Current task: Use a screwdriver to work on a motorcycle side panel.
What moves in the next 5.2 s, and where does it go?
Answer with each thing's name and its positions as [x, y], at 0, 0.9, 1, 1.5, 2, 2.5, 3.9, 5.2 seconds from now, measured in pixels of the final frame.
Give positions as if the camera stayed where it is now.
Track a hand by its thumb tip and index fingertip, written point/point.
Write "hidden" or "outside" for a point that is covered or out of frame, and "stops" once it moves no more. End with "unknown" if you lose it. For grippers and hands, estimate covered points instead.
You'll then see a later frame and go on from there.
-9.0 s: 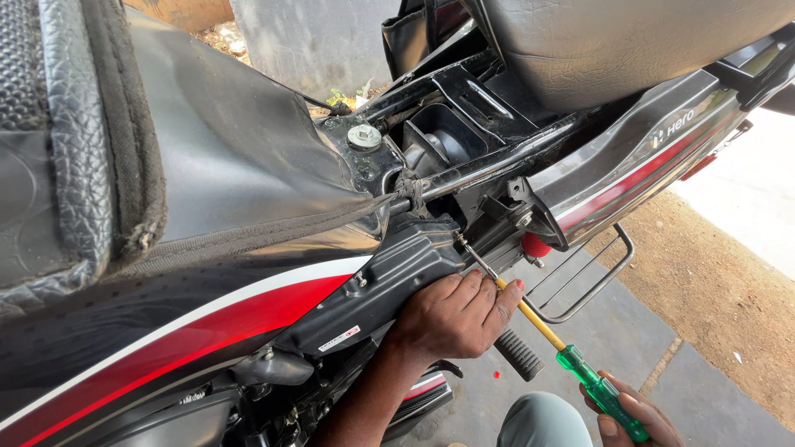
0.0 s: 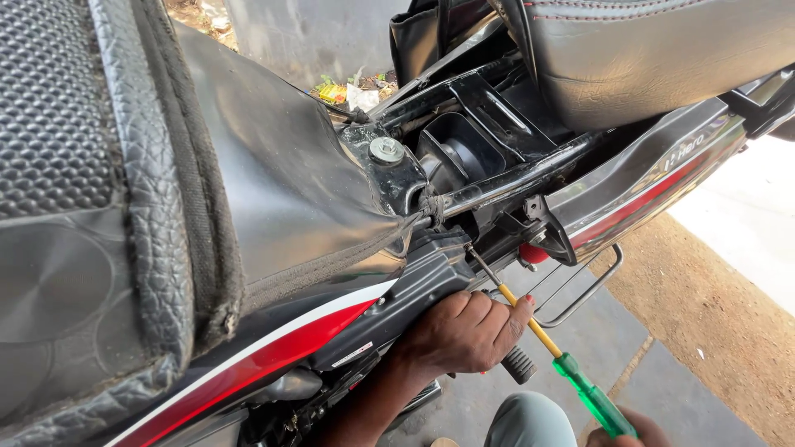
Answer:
green-handled screwdriver with yellow shaft: [553, 350] [547, 345] [549, 340] [545, 338] [541, 325] [547, 323] [423, 409] [423, 402]
left hand: [516, 316]/[527, 293] [518, 310]/[525, 287] [518, 307]/[526, 286] [519, 306]/[527, 284] [518, 300]/[534, 283] [515, 297]/[532, 280] [356, 337]/[372, 316] [376, 362]/[395, 340]
right hand: [621, 409]/[597, 428] [608, 427]/[615, 401] [610, 424]/[619, 404] [578, 391]/[602, 370] [590, 382]/[587, 366] [573, 381]/[581, 341] outside/[465, 438] outside

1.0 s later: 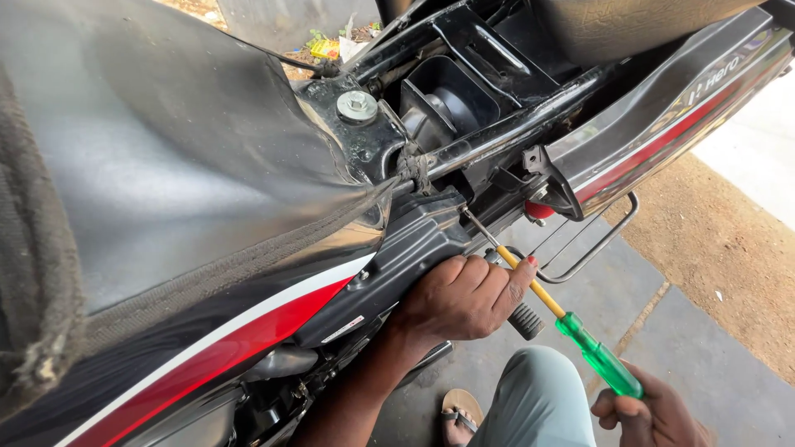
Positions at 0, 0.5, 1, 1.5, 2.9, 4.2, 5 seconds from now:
green-handled screwdriver with yellow shaft: [555, 309] [549, 310] [546, 296] [551, 295] [424, 385] stops
left hand: [519, 280]/[527, 257] [519, 279]/[528, 256] [518, 274]/[536, 255] [515, 270]/[534, 251] [350, 317]/[367, 294] [371, 342]/[391, 319] [399, 351]/[410, 338]
right hand: [619, 393]/[630, 371] [585, 365]/[611, 341] [598, 354]/[596, 336] [579, 356]/[589, 313] outside/[470, 409] [496, 436]/[470, 427] [499, 445]/[470, 430]

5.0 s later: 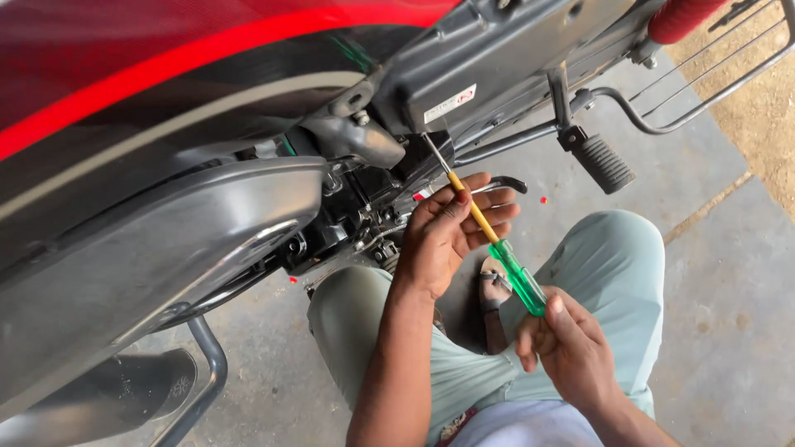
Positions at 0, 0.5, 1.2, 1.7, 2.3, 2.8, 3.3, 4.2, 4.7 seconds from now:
green-handled screwdriver with yellow shaft: [489, 235] [479, 234] [474, 215] [480, 206] [480, 216] [487, 221] [485, 223] [485, 228] [476, 217]
left hand: [472, 189]/[484, 181] [469, 196]/[475, 190] [461, 188]/[455, 179] [453, 171]/[471, 157] [447, 177]/[457, 166] [456, 183]/[420, 132] [455, 186]/[410, 126] [463, 190]/[413, 131] [454, 184]/[406, 128]
right hand: [558, 303]/[524, 292] [508, 335]/[530, 283] [510, 303]/[530, 264] [546, 267]/[513, 265] [546, 282]/[512, 274] [530, 292]/[533, 259] [534, 289]/[526, 264] [537, 275]/[518, 261] [491, 280]/[503, 228]

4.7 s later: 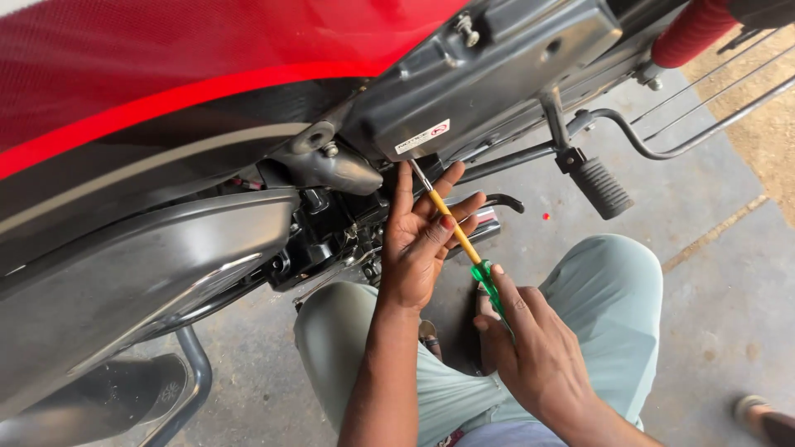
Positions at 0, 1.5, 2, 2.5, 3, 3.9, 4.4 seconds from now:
green-handled screwdriver with yellow shaft: [470, 251] [535, 236] [529, 255] [530, 242] [552, 237] [556, 227] [562, 228]
left hand: [449, 215]/[404, 153] [490, 166]/[499, 141] [486, 177]/[485, 138] [495, 182]/[489, 136] [520, 205]/[533, 170] [543, 188]/[543, 186] [550, 186]/[555, 183]
right hand: [481, 317]/[497, 264] [570, 315]/[583, 280] [577, 331]/[572, 310] [564, 330]/[577, 299] [626, 316]/[597, 285] [574, 319]/[602, 280] [576, 313]/[603, 277]

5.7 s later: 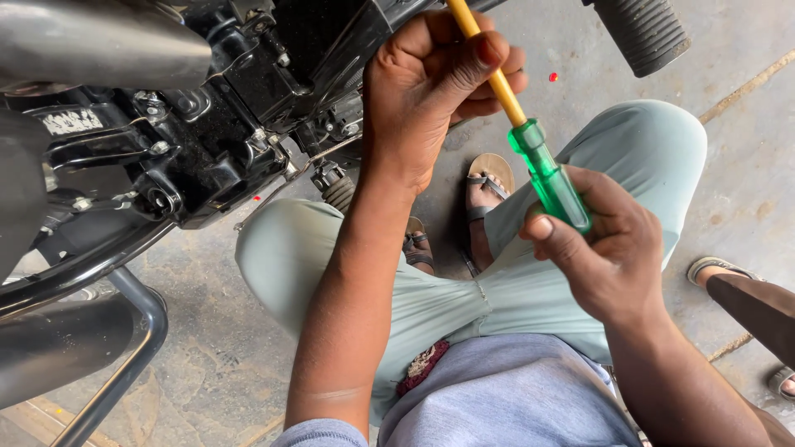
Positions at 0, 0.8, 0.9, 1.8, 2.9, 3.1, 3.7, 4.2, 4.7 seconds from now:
green-handled screwdriver with yellow shaft: [513, 110] [509, 116] [514, 112] [508, 129] [531, 173] [657, 154] [553, 150] stops
left hand: [487, 51]/[497, 42] [467, 55]/[491, 25] [471, 57]/[486, 38] [468, 70]/outside [487, 124]/[459, 14] outside outside outside [415, 7]/outside
right hand: [536, 220]/[543, 182] [528, 215]/[560, 158] [518, 214]/[568, 151] [548, 198]/[551, 149] [544, 302]/[585, 234] [654, 339]/[761, 272] [624, 329]/[732, 268] [626, 324]/[736, 255] [637, 357]/[635, 280]

